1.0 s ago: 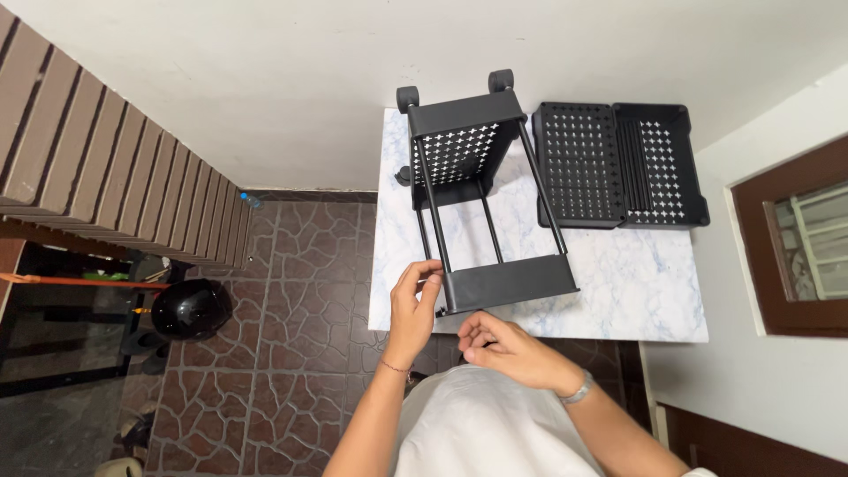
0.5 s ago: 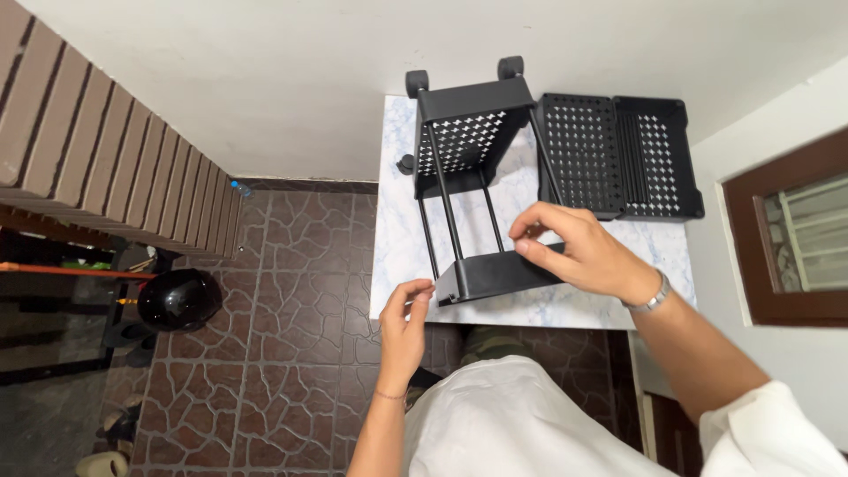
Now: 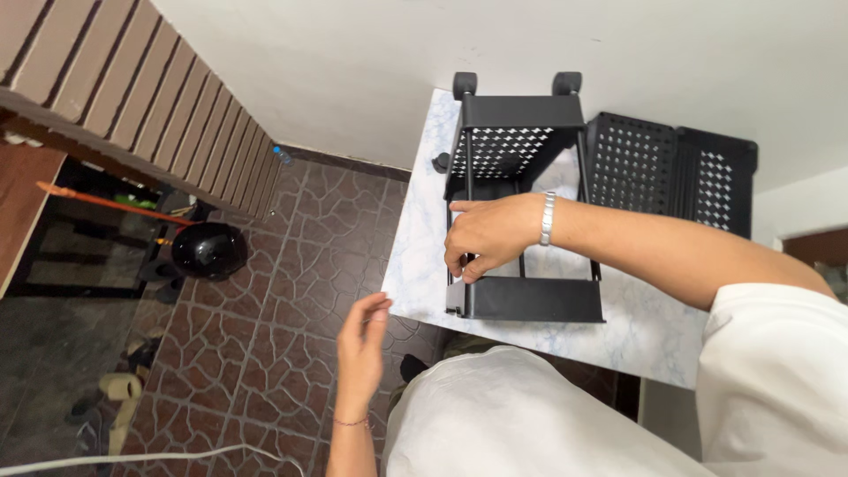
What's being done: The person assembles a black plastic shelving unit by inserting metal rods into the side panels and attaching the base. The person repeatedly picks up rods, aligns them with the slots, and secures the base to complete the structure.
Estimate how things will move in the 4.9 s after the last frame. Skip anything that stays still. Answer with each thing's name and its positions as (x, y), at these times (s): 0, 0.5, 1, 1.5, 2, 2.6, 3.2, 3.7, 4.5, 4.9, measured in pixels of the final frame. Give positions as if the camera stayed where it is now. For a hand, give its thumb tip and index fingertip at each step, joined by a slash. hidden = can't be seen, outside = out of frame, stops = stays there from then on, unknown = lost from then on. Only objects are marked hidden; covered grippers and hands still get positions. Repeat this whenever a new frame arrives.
black wheeled shelving unit: (519, 201) (515, 210) (514, 208) (512, 208) (513, 210) (517, 211) (508, 222) (503, 223) (503, 222) (510, 219)
left hand: (382, 311)/(385, 296) (465, 292)/(466, 276) (458, 288)/(463, 281) (458, 289)/(464, 281) (459, 296)/(463, 284) (461, 307)/(459, 285) (452, 303)/(455, 290) (451, 297)/(451, 288) (457, 294)/(451, 291) (465, 290)/(462, 283)
right hand: (470, 284)/(463, 278) (462, 286)/(471, 279) (454, 290)/(468, 283) (450, 294)/(468, 282) (450, 298)/(471, 274) (463, 294)/(473, 267) (602, 258)/(597, 248) (558, 308)/(545, 291) (554, 306)/(549, 293) (557, 297)/(557, 292)

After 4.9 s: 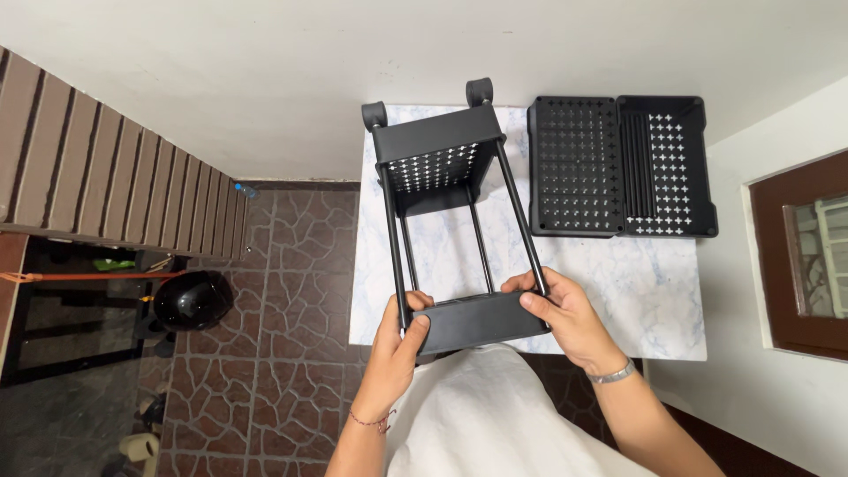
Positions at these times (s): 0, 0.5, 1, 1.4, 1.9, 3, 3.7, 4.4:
black wheeled shelving unit: (454, 229) (456, 223) (457, 225) (432, 244) (350, 290) (381, 317) (405, 286) (430, 282)
left hand: (427, 315)/(424, 307) (422, 302)/(426, 285) (405, 310)/(420, 308) (370, 324)/(387, 319) (267, 356)/(266, 331) (265, 365)/(270, 346) (320, 330)/(328, 312) (335, 345)/(354, 341)
right hand: (521, 294)/(521, 288) (522, 289)/(519, 287) (525, 295)/(525, 298) (485, 322)/(485, 325) (322, 350)/(328, 348) (314, 370)/(337, 337) (490, 339)/(487, 330) (514, 321)/(505, 315)

